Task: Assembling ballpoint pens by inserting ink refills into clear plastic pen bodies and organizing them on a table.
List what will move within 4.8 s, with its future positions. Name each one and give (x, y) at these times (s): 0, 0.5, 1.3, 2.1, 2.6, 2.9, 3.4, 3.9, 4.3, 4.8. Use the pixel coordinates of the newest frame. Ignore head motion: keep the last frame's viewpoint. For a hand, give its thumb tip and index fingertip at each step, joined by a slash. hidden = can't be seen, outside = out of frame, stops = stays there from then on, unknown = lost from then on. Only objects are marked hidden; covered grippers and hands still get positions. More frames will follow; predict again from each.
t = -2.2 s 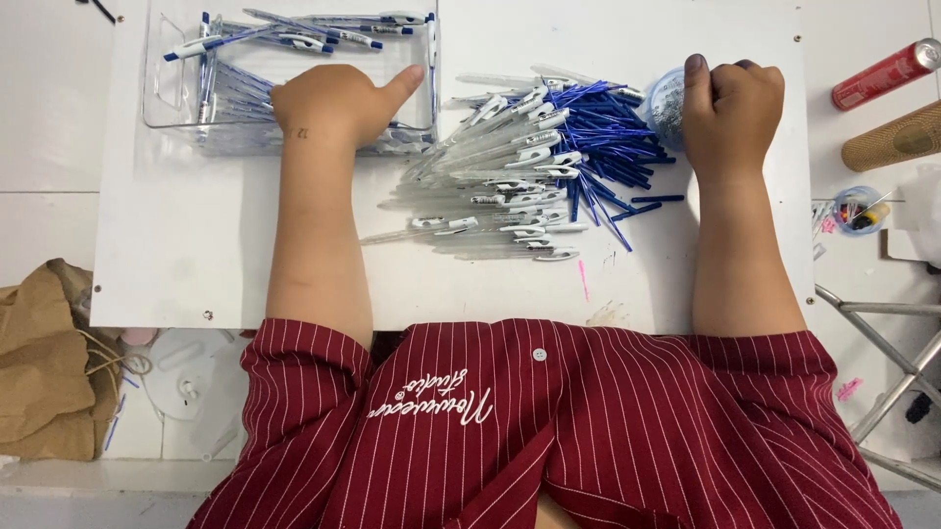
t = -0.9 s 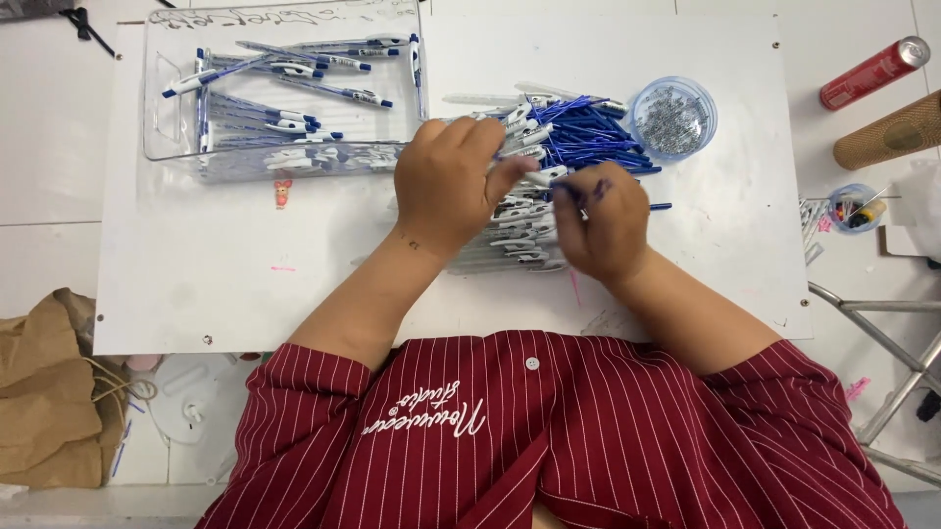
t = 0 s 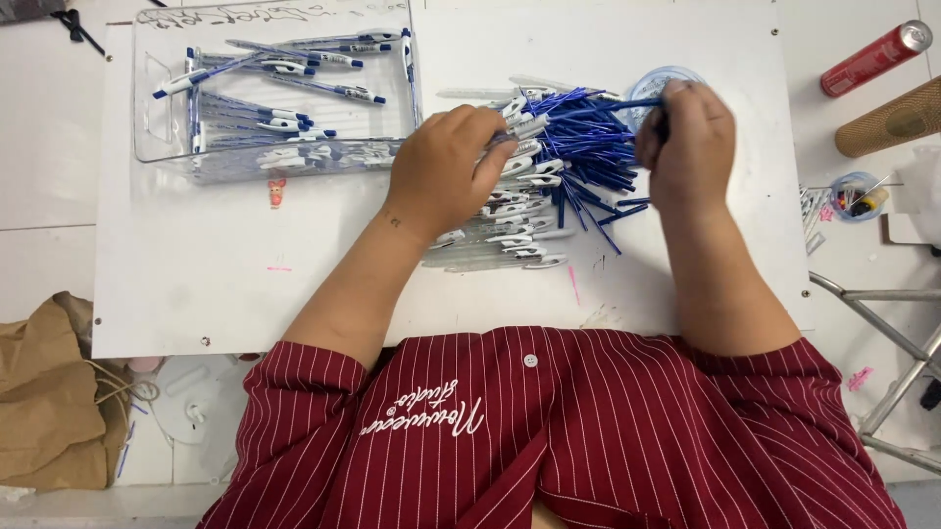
clear pen with white clip: (503, 137) (506, 140) (507, 134) (507, 133) (520, 162) (510, 154) (505, 137) (504, 139) (509, 139) hidden
left hand: (508, 144)/(497, 141) (507, 156)/(510, 135) (481, 157)/(538, 128) (494, 156)/(536, 127) (528, 153)/(551, 167) (548, 174)/(551, 186) (539, 161)/(551, 192) (517, 153)/(553, 163) (513, 169)/(511, 165) (402, 88)/(377, 82)
right hand: (671, 89)/(668, 115) (689, 74)/(698, 107) (619, 127)/(616, 133) (623, 121)/(624, 116) (601, 153)/(555, 161) (576, 150)/(537, 207) (571, 146)/(553, 210) (574, 145)/(574, 186) (641, 96)/(639, 103) (638, 93)/(652, 94)

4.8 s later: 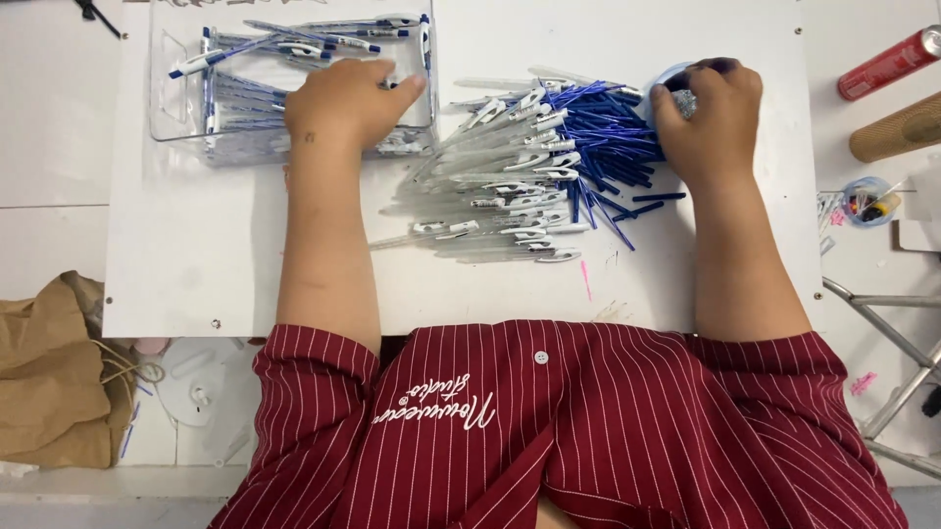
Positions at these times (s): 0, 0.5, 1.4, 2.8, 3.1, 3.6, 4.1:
clear pen with white clip: hidden hidden (533, 152) (518, 134) (506, 126) (466, 76) (517, 125)
left hand: (418, 76)/(393, 69) (420, 70)/(366, 128) (556, 160)/(521, 151) (533, 147)/(552, 144) (536, 131)/(553, 151) (455, 74)/(483, 65) (556, 152)/(569, 162)
right hand: (657, 88)/(672, 90) (673, 82)/(708, 125) (585, 157)/(580, 160) (568, 170)/(562, 145) (557, 165)/(558, 147) (633, 116)/(618, 102) (625, 131)/(568, 145)

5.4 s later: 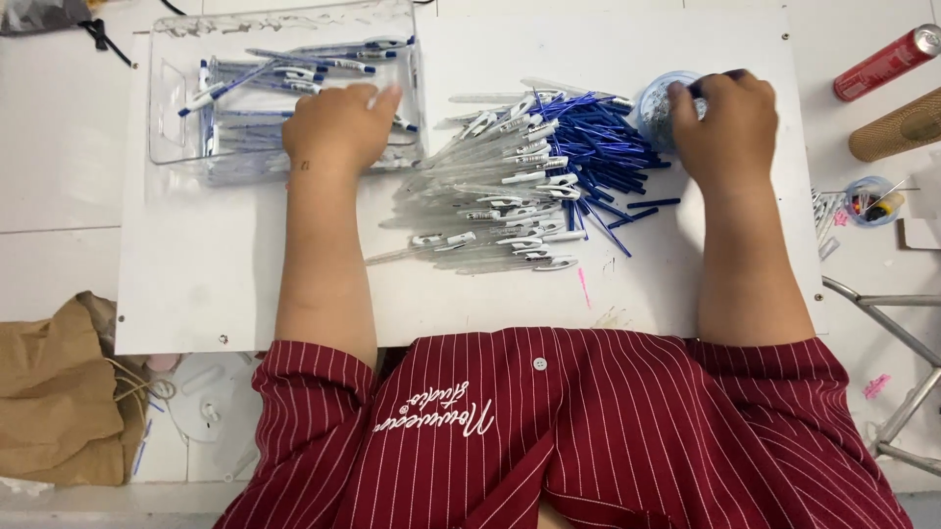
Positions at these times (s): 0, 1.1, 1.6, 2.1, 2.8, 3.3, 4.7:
clear pen with white clip: hidden (476, 143) (518, 177) (534, 174) (516, 138) (515, 139) (522, 162)
left hand: (392, 85)/(374, 94) (491, 140)/(459, 142) (545, 164)/(517, 159) (578, 205)/(576, 157) (492, 158)/(544, 129) (488, 156)/(542, 134) (544, 173)/(556, 164)
right hand: (677, 85)/(693, 102) (616, 148)/(610, 124) (561, 183)/(561, 189) (601, 157)/(594, 172) (621, 123)/(632, 131) (636, 123)/(633, 116) (574, 161)/(558, 153)

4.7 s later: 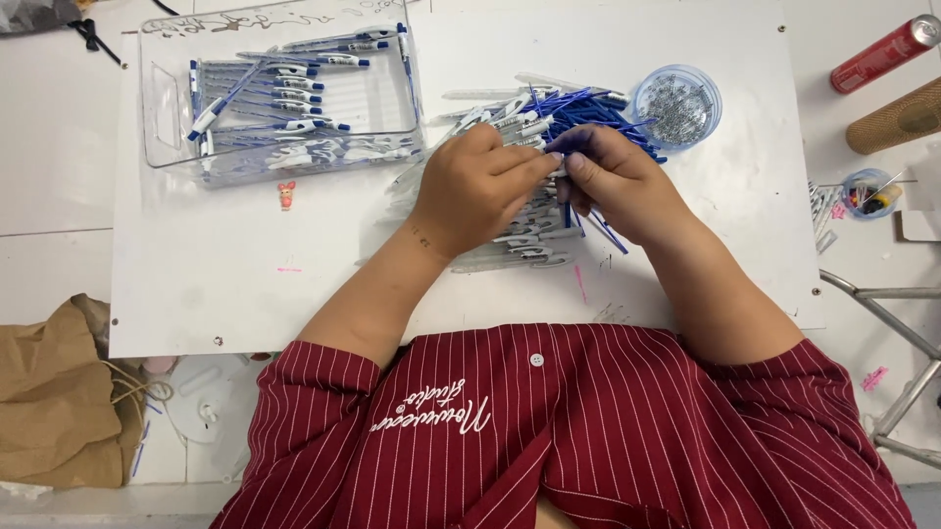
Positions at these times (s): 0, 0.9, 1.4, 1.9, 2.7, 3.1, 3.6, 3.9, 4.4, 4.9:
clear pen with white clip: (226, 98) (226, 98) (318, 79) (339, 98) (532, 139) (534, 148) (508, 129) (475, 110) (462, 107) (488, 124)
blue pen plunger tube: hidden hidden hidden hidden (612, 126) (612, 135) (653, 106) (656, 88) (654, 95) hidden
left hand: (539, 168)/(551, 159) (393, 64)/(367, 47) (329, 102)/(288, 83) (351, 130)/(333, 98) (507, 151)/(500, 150) (513, 156)/(499, 162) (492, 135)/(476, 150) (457, 113)/(452, 124) (445, 107)/(442, 115) (475, 127)/(469, 134)
right hand: (570, 156)/(554, 148) (697, 84)/(698, 77) (656, 97)/(660, 91) (656, 104)/(658, 91) (623, 129)/(615, 128) (614, 134)/(610, 135) (687, 91)/(682, 110) (696, 79)/(688, 93) (689, 84)/(681, 94) (625, 117)/(620, 106)

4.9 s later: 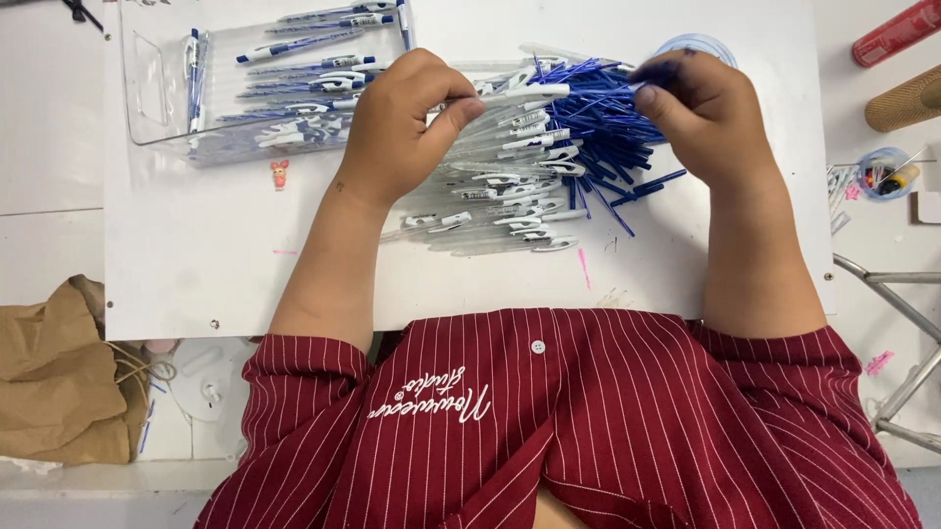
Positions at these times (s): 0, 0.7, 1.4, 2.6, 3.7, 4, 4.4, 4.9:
clear pen with white clip: (493, 97) (500, 98) (518, 132) hidden hidden hidden hidden hidden
clear pen with white clip: (194, 79) (194, 79) (194, 79) hidden (325, 4) (527, 131) (509, 147) (509, 118)
blue pen plunger tube: hidden hidden hidden hidden hidden (610, 127) (622, 112) (636, 95)
left hand: (478, 102)/(471, 109) (489, 103)/(471, 95) (500, 113)/(518, 125) (257, 32)/(220, 34) (361, 14)/outside (545, 130)/(563, 103) (540, 156)/(560, 144) (503, 118)/(566, 102)
right hand: (639, 91)/(634, 79) (627, 101)/(631, 70) (589, 117)/(573, 133) (724, 43)/(729, 75) (670, 63)/(668, 56) (618, 122)/(612, 123) (583, 138)/(574, 169) (671, 67)/(665, 112)

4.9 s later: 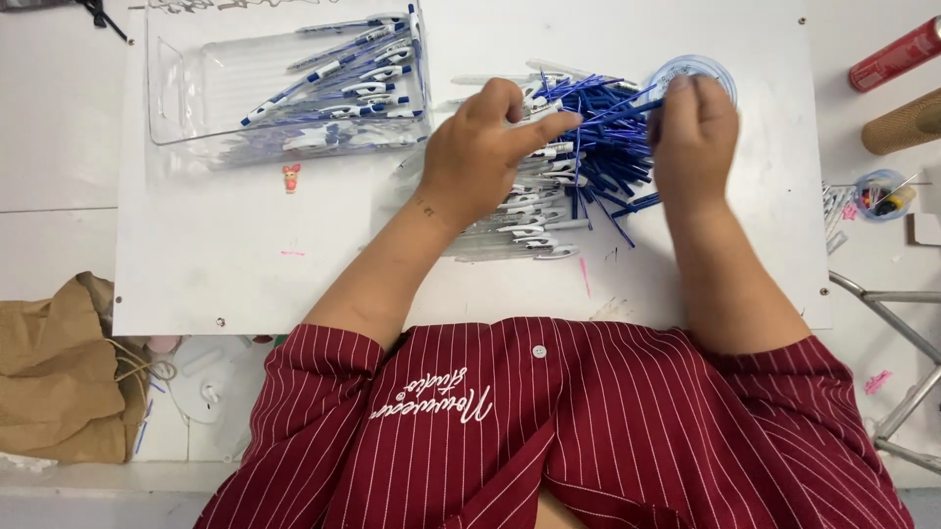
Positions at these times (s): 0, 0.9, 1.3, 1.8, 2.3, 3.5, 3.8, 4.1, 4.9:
clear pen with white clip: (522, 125) (517, 123) (517, 114) (532, 149) (518, 140) (465, 85) hidden hidden hidden
clear pen with white clip: hidden hidden hidden hidden hidden hidden hidden (352, 45) (550, 139)
left hand: (512, 127)/(574, 114) (496, 127)/(564, 118) (519, 131)/(557, 109) (564, 156)/(575, 159) (578, 171)/(569, 182) (502, 95)/(488, 78) (381, 57)/(372, 32) (352, 61)/(345, 52) (518, 140)/(547, 128)
right hand: (675, 84)/(669, 126) (672, 92)/(674, 105) (653, 100)/(666, 126) (601, 137)/(581, 159) (604, 147)/(561, 161) (687, 60)/(681, 68) (679, 65)/(672, 77) (672, 71)/(672, 81) (624, 132)/(610, 115)

